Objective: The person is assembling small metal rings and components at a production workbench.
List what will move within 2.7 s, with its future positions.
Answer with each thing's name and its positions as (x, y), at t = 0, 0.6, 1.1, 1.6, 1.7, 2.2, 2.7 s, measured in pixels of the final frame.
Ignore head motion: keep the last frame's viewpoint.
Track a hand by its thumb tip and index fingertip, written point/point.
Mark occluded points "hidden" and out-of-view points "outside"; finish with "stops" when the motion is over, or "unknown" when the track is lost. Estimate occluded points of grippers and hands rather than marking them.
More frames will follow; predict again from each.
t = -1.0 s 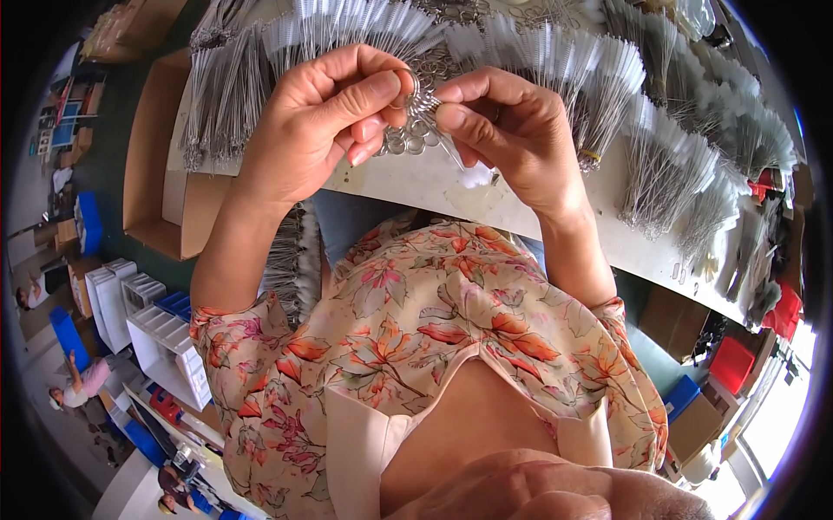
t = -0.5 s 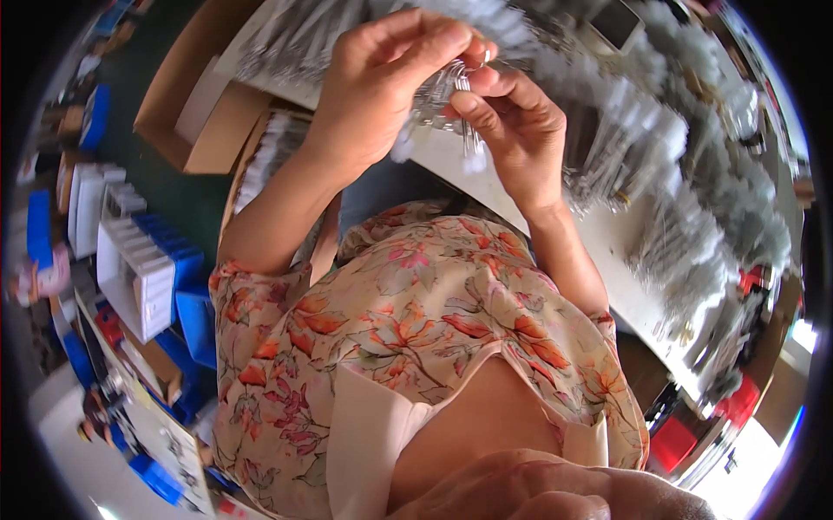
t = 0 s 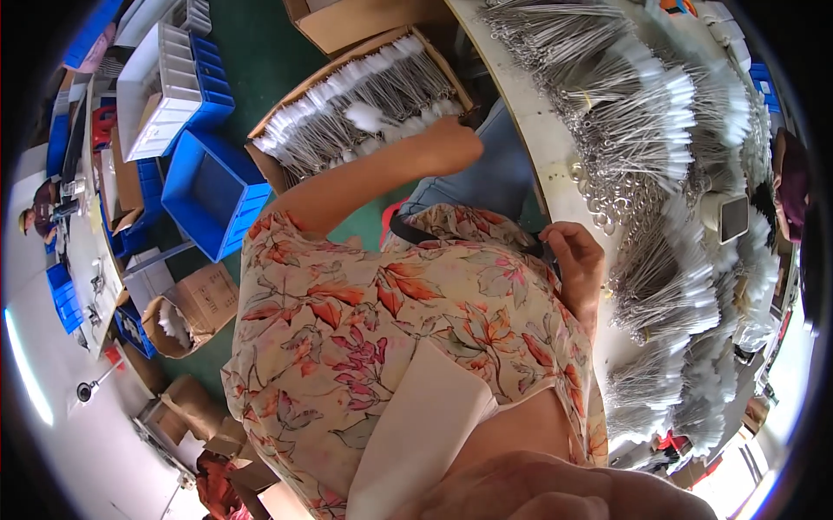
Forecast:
single white-bristled wire brush: hidden hidden hidden hidden outside hidden (730, 100)
left hand: (458, 159)/(458, 155) (432, 119)/(430, 109) outside outside outside unknown
right hand: (553, 235)/(550, 228) (551, 252)/(546, 246) (647, 306)/(653, 298) (738, 311)/(735, 304) (743, 282)/(739, 277) (760, 261)/(758, 261) (729, 307)/(726, 308)

